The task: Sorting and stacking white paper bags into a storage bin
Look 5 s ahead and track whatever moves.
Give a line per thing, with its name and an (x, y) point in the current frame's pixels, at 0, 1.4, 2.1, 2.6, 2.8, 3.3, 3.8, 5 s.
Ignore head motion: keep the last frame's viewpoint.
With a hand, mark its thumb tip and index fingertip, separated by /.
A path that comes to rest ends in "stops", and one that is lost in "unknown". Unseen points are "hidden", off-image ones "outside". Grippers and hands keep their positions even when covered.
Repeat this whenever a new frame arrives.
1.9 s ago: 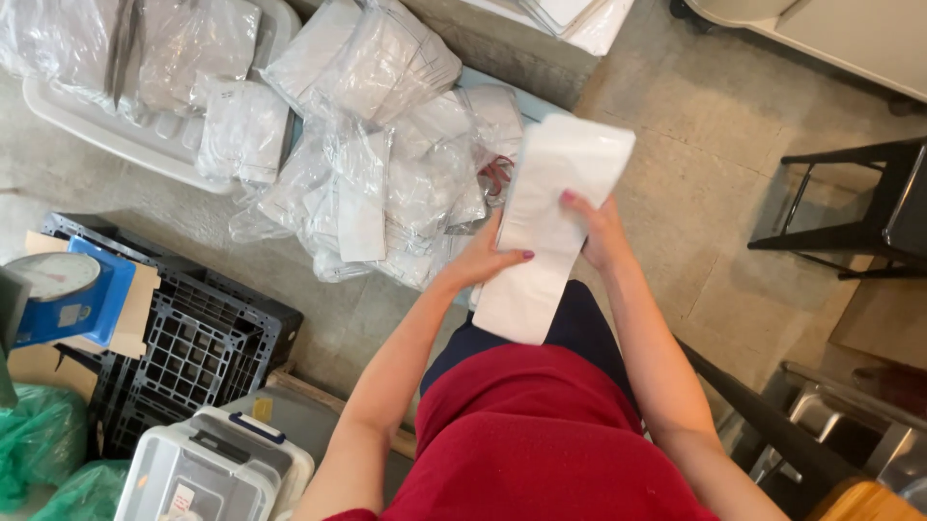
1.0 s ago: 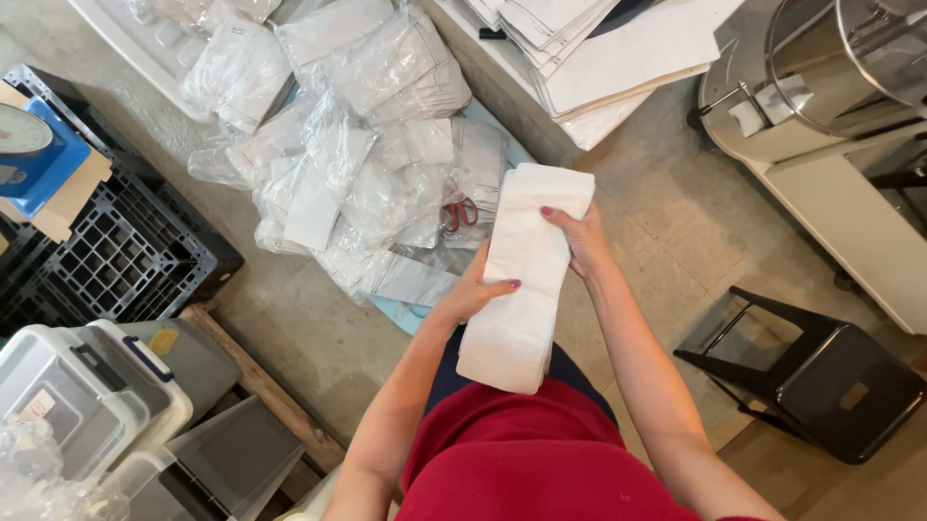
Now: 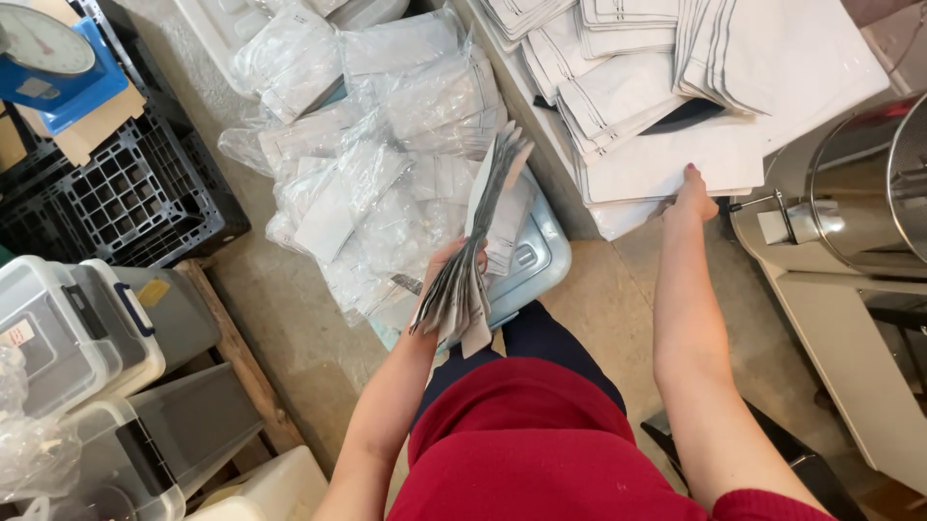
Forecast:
stack of white paper bags: (472, 243) (515, 262) (482, 275) (487, 312) (480, 310) (472, 308) (472, 284) (532, 320)
stack of white paper bags: (674, 164) (565, 235) hidden hidden hidden hidden hidden hidden
left hand: (469, 237)/(466, 244) (509, 280)/(485, 228) (477, 253)/(476, 235) (487, 272)/(514, 280) (480, 267)/(512, 280) (475, 269)/(509, 279) (462, 224)/(472, 211) (410, 246)/(427, 220)
right hand: (683, 158)/(699, 194) (544, 243)/(569, 217) (466, 279)/(506, 226) (549, 192)/(480, 162) (548, 216)/(475, 186) (540, 182)/(475, 178) (542, 194)/(520, 163) (525, 316)/(515, 286)

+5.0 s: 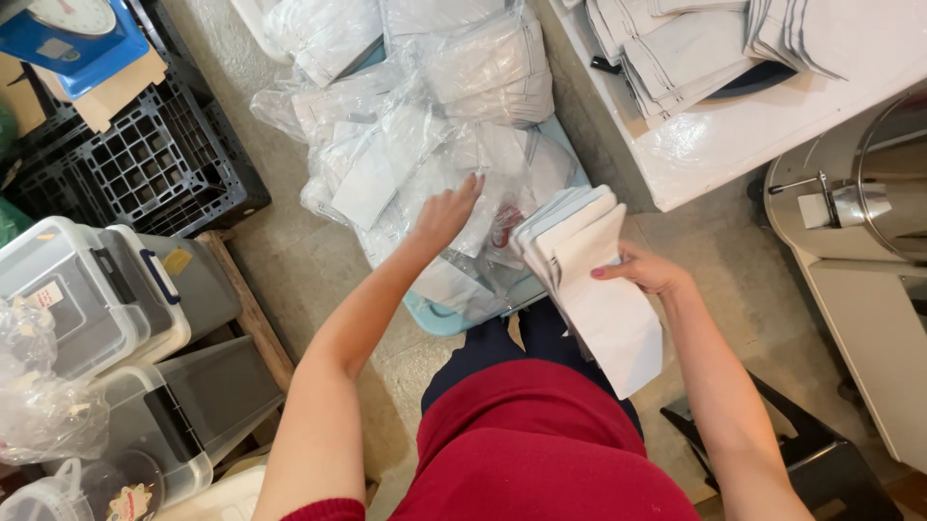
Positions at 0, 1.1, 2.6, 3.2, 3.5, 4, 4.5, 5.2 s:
stack of white paper bags: (594, 282) (542, 191) (470, 179) (440, 171) (451, 164) (478, 157) (548, 129) (539, 117)
clear plastic bag: (461, 181) (516, 129) (460, 166) (433, 171) (443, 168) (480, 151) (544, 122) (536, 107)
stack of white paper bags: (794, 35) (794, 35) (794, 35) (794, 35) (794, 35) (794, 35) (794, 35) outside
left hand: (462, 207)/(482, 178) (482, 259)/(522, 236) (470, 239)/(481, 230) (458, 170)/(475, 170) (448, 152)/(468, 145) (536, 137)/(552, 138) (545, 103)/(557, 101) (546, 96)/(557, 94)
right hand: (588, 277)/(575, 247) (535, 180)/(541, 167) (476, 162)/(494, 136) (462, 219)/(458, 189) (484, 220)/(499, 178) (516, 198)/(565, 146) (654, 106)/(686, 90) outside

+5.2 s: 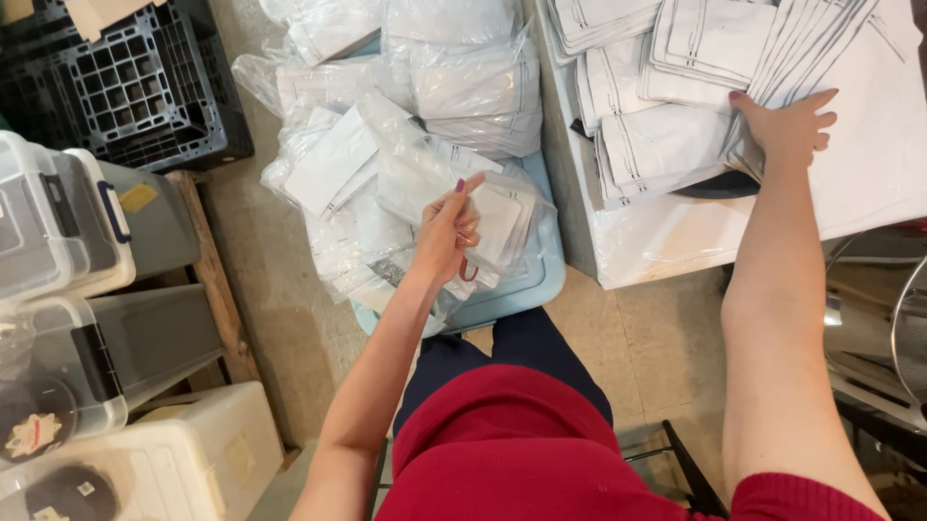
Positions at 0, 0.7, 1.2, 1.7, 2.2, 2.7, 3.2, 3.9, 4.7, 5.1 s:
stack of white paper bags: (456, 195) (452, 193) (452, 197) (437, 212) hidden hidden hidden hidden hidden hidden
clear plastic bag: (452, 188) (447, 188) (447, 192) (430, 205) (383, 191) (381, 214) (434, 208) (421, 230) (438, 184) (437, 188)
stack of white paper bags: (804, 65) (862, 36) (779, 111) (783, 122) (504, 247) (494, 279) (459, 222) hidden hidden hidden
stack of white paper bags: (707, 51) (707, 51) (707, 51) (707, 51) (707, 51) (707, 51) (707, 51) (707, 51) (749, 54) (750, 61)
left hand: (462, 182)/(484, 174) (443, 178)/(467, 169) (433, 176)/(454, 164) (412, 177)/(436, 159) (411, 180)/(430, 167) (457, 249)/(467, 232) (466, 261)/(480, 268) (436, 226)/(455, 208) (442, 202)/(459, 185) (435, 199)/(455, 185)
right hand: (734, 95)/(841, 92) (822, 100)/(855, 81) (783, 155)/(808, 121) (788, 145)/(800, 130) (515, 275)/(510, 258) (480, 277)/(476, 265) (457, 228)/(468, 225) (575, 190)/(566, 184) (742, 125)/(745, 38) (758, 90)/(762, 50)

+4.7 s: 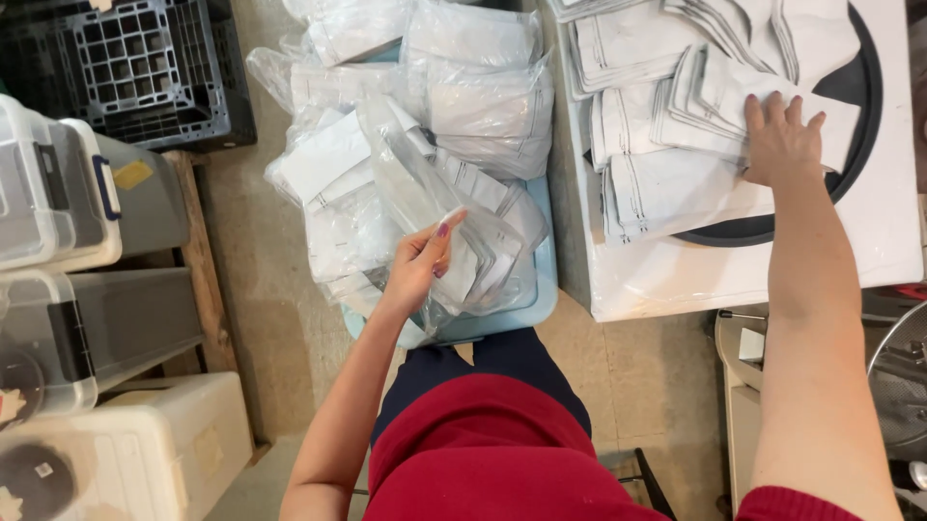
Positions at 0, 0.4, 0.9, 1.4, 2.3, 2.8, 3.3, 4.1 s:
clear plastic bag: (442, 210) (440, 214) (429, 225) (397, 220) (414, 228) (419, 237) (428, 244) (433, 258)
stack of white paper bags: (753, 113) (754, 120) (777, 163) (495, 304) (442, 301) (402, 283) (399, 286) hidden
left hand: (444, 229)/(462, 212) (438, 225)/(458, 212) (417, 215)/(438, 192) (431, 212)/(450, 199) (475, 277)/(489, 264) (467, 261)/(480, 246) (459, 258)/(474, 243) (415, 239)/(429, 212)
right hand: (741, 178)/(751, 97) (759, 147)/(766, 110) (816, 146)/(821, 149) (524, 294)/(514, 283) (462, 276)/(466, 260) (463, 272)/(470, 255) (446, 280)/(479, 248) (701, 178)/(732, 221)

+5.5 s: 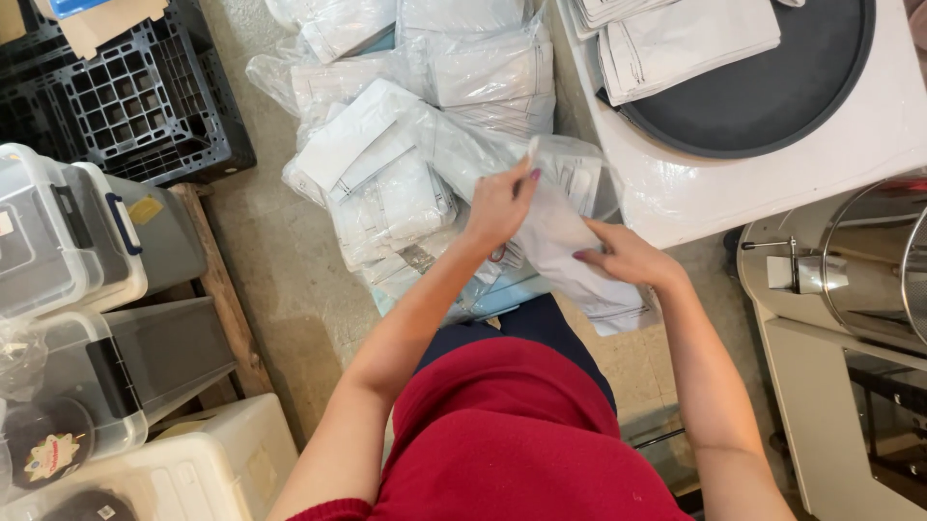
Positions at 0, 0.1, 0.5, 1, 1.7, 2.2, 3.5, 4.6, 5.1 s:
clear plastic bag: (500, 174) (507, 176) (501, 185) (505, 183) (500, 175) (503, 167) (498, 149) (489, 162) (492, 167)
stack of white paper bags: (572, 253) (567, 255) (541, 249) (519, 201) hidden hidden hidden hidden hidden
stack of white paper bags: (688, 43) (688, 43) (688, 43) (688, 43) (683, 36) (690, 47) (543, 182) (581, 283) (575, 306)
left hand: (539, 175)/(536, 160) (551, 192)/(551, 178) (531, 193)/(543, 177) (544, 219)/(555, 214) (503, 190)/(513, 174) (503, 162)/(512, 145) (473, 119)/(473, 122) (506, 192)/(513, 177) (514, 189)/(525, 179)
right hand: (575, 253)/(562, 227) (563, 244)/(552, 223) (528, 249)/(529, 212) (532, 224)/(548, 206) (719, 38)/(706, 75) (720, 44)/(725, 33) (569, 211)/(564, 204) (567, 248)/(574, 237) (551, 271)/(552, 256)

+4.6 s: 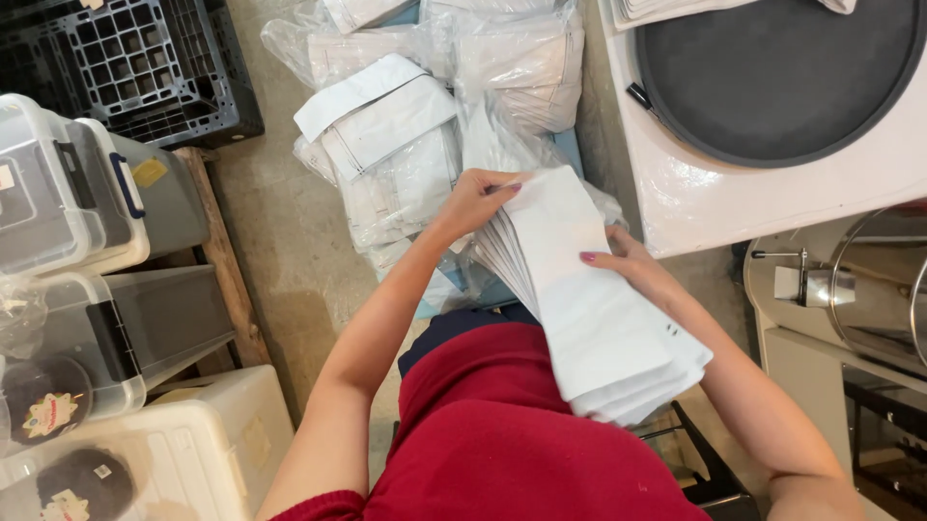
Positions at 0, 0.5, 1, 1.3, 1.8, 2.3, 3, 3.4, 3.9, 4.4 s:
clear plastic bag: (507, 159) (509, 165) (499, 157) (508, 150) (515, 154) (525, 169) (534, 177) (547, 179) (549, 168) (550, 196)
stack of white paper bags: (591, 292) (582, 317) (585, 288) (560, 283) (546, 290) (542, 297) (545, 291) (556, 290) (570, 283) (560, 296)
left hand: (522, 192)/(531, 177) (530, 190)/(542, 180) (515, 167)/(529, 159) (540, 151)/(549, 148) (546, 172)/(557, 166) (557, 217)/(567, 207) (566, 231)/(574, 223) (567, 238)/(580, 220) (550, 225)/(568, 209) (565, 283)/(580, 264)
right hand: (580, 256)/(588, 244) (561, 277)/(563, 261) (583, 246)/(587, 228) (565, 242)/(571, 228) (539, 235)/(567, 203) (543, 226)/(553, 230) (554, 274)/(555, 264) (559, 274)/(561, 265) (583, 256)/(586, 247) (571, 256)/(573, 253)

